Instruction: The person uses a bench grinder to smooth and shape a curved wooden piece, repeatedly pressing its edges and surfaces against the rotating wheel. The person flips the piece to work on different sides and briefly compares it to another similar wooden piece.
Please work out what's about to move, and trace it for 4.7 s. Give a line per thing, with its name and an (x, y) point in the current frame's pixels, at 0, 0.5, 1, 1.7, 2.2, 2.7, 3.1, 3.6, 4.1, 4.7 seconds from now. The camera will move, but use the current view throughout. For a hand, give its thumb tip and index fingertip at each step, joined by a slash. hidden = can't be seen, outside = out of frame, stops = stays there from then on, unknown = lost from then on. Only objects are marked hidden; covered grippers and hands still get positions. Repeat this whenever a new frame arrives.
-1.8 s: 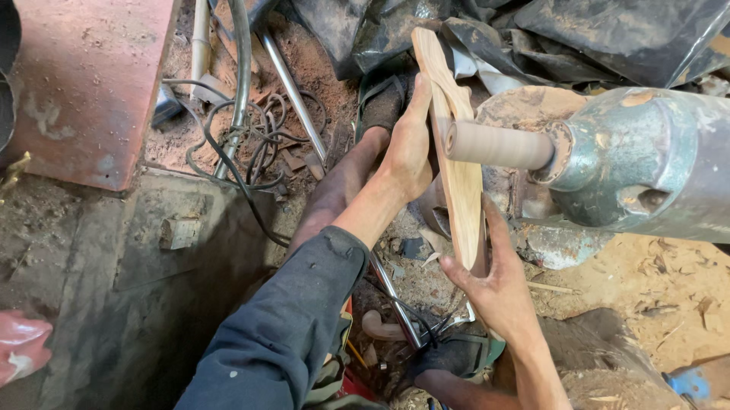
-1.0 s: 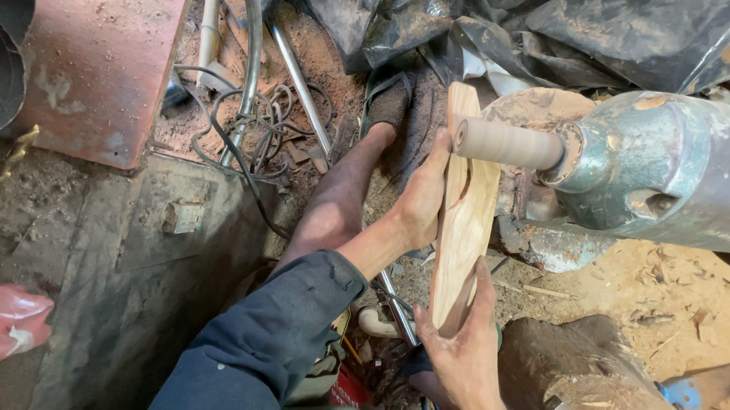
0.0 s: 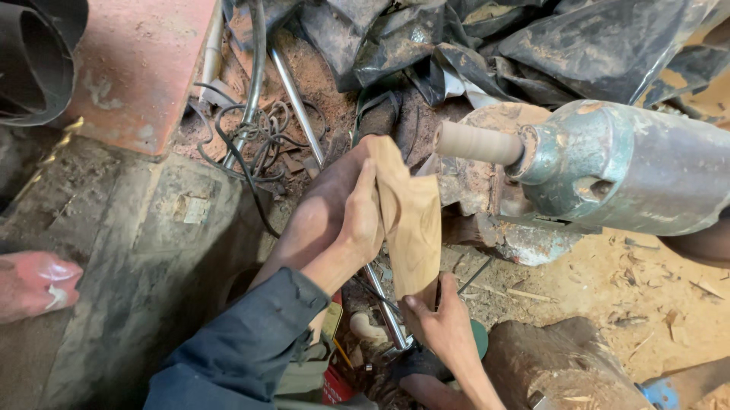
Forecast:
pale carved curved wooden piece: (412, 228) (435, 277) (444, 297) (451, 292) outside outside outside outside outside outside
left hand: (368, 162)/(402, 159) (410, 244)/(401, 217) (421, 252)/(422, 236) (437, 317)/(447, 271) (446, 400)/(480, 408) outside outside outside outside outside
right hand: (409, 299)/(433, 281) (442, 296)/(407, 317) (505, 297)/(453, 301) (490, 334)/(457, 317) outside outside outside outside outside outside

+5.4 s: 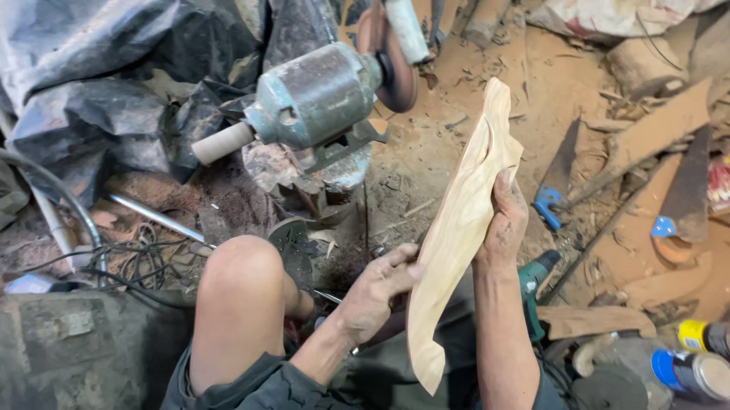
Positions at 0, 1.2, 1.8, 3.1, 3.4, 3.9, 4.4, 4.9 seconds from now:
pale carved curved wooden piece: (462, 222) (254, 205) (254, 264) (227, 169) (227, 173) (231, 177) (228, 164) (226, 164)
left hand: (420, 268)/(433, 258) (275, 287)/(269, 269) (206, 254)/(199, 251) (197, 130)/(220, 140) (198, 135)/(222, 145) (207, 145)/(223, 149) (200, 123)/(224, 133) (199, 125)/(223, 137)
right hand: (509, 174)/(491, 154) (270, 181)/(254, 183) (248, 240)/(221, 266) (209, 155)/(205, 166) (216, 162)/(212, 178) (222, 170)/(221, 185) (210, 150)/(205, 161) (208, 152)/(204, 161)

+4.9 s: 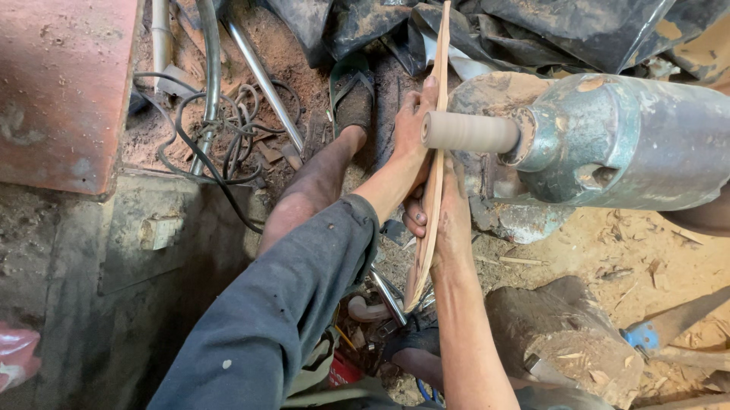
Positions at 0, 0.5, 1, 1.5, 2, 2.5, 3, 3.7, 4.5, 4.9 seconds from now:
pale carved curved wooden piece: (436, 165) (435, 209) (428, 297) (415, 278) outside outside outside outside outside outside
left hand: (431, 82)/(436, 107) (429, 143)/(434, 148) (420, 222)/(421, 225) (361, 255)/(346, 214) outside outside outside outside outside outside
right hand: (449, 161)/(429, 161) (447, 230)/(434, 213) (445, 314)/(424, 295) (466, 363)/(448, 336) outside/(598, 409) outside outside outside outside outside

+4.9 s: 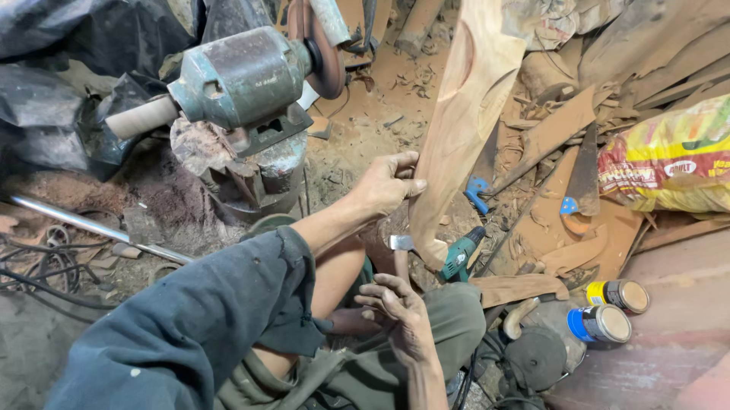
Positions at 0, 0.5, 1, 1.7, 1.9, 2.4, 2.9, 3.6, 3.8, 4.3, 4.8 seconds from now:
pale carved curved wooden piece: (465, 114) (470, 119) (473, 128) (411, 146) (423, 179) (437, 180) (430, 193) (457, 187) (514, 235) (533, 328) (498, 293)
left hand: (425, 185)/(433, 164) (432, 178)/(444, 159) (437, 170)/(449, 158) (421, 153)/(425, 152) (425, 178)/(420, 175) (421, 179)/(415, 177) (442, 195)/(434, 192) (445, 202)/(448, 197) (477, 234)/(477, 234) (367, 213)/(369, 196) (165, 133)/(151, 137)
right hand: (386, 291)/(377, 276) (448, 273)/(441, 280) (430, 221)/(435, 206) (391, 203)/(402, 193) (267, 154)/(280, 135) (254, 153)/(262, 120) (256, 141)/(261, 114) (421, 230)/(465, 204) (463, 287)/(511, 275) (487, 351)/(505, 358) (390, 189)/(393, 182)

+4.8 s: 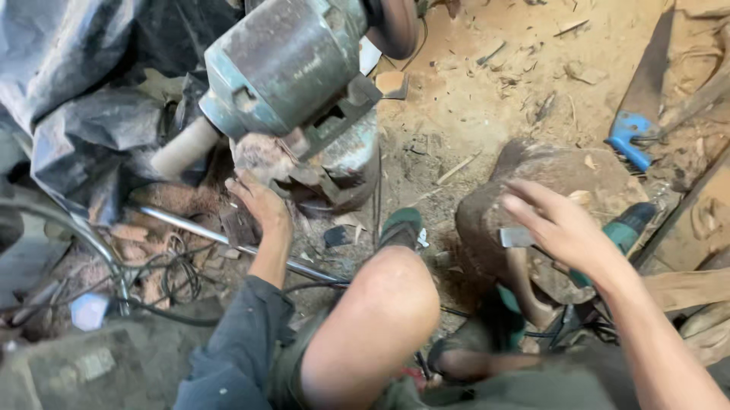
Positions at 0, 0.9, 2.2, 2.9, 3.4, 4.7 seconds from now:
pale carved curved wooden piece: (701, 319) (559, 233) outside outside (604, 189) (563, 228)
darker flat curved wooden piece: (684, 289) (684, 289) (684, 289) (684, 289) (648, 186) (488, 226)
teal bench grinder: (287, 59) (223, 84) hidden hidden (241, 95) (241, 95)
left hand: (243, 174)/(234, 176) (175, 128)/(191, 123) (416, 295)/(416, 274) (437, 287)/(435, 271) (602, 280)/(659, 242) (445, 215)/(449, 219)
right hand: (516, 207)/(515, 188) (327, 132)/(338, 111) (676, 331)/(717, 341) outside (694, 236)/(641, 224) (497, 228)/(472, 210)

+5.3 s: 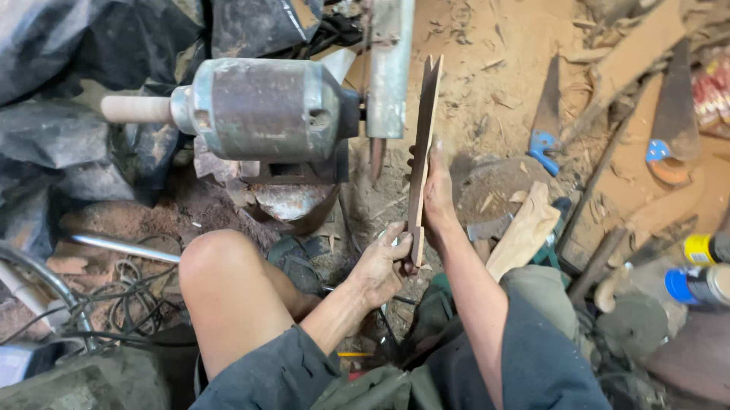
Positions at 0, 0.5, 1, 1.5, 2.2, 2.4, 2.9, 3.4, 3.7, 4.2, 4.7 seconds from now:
darker flat curved wooden piece: (422, 159) (389, 196) (391, 192) (380, 195) (378, 214) (376, 225) (406, 227) (384, 213) (390, 207) (387, 200) (383, 204)
left hand: (410, 235)/(416, 225) (371, 188)/(380, 184) (341, 173)/(380, 170) (373, 185)/(386, 189) (378, 272)/(389, 268) (378, 295)/(386, 292) (401, 325)/(397, 303) (373, 254)/(384, 243) (356, 208)/(378, 208) (344, 179)/(380, 174) (347, 177)/(381, 170)
right hand: (441, 149)/(413, 155) (395, 127)/(387, 122) (395, 117)/(387, 113) (384, 124)/(377, 121) (389, 174)/(382, 165) (386, 199)/(379, 188) (422, 197)/(400, 187) (386, 150)/(374, 158) (391, 125)/(376, 132) (390, 116)/(376, 122) (380, 112)/(367, 118)

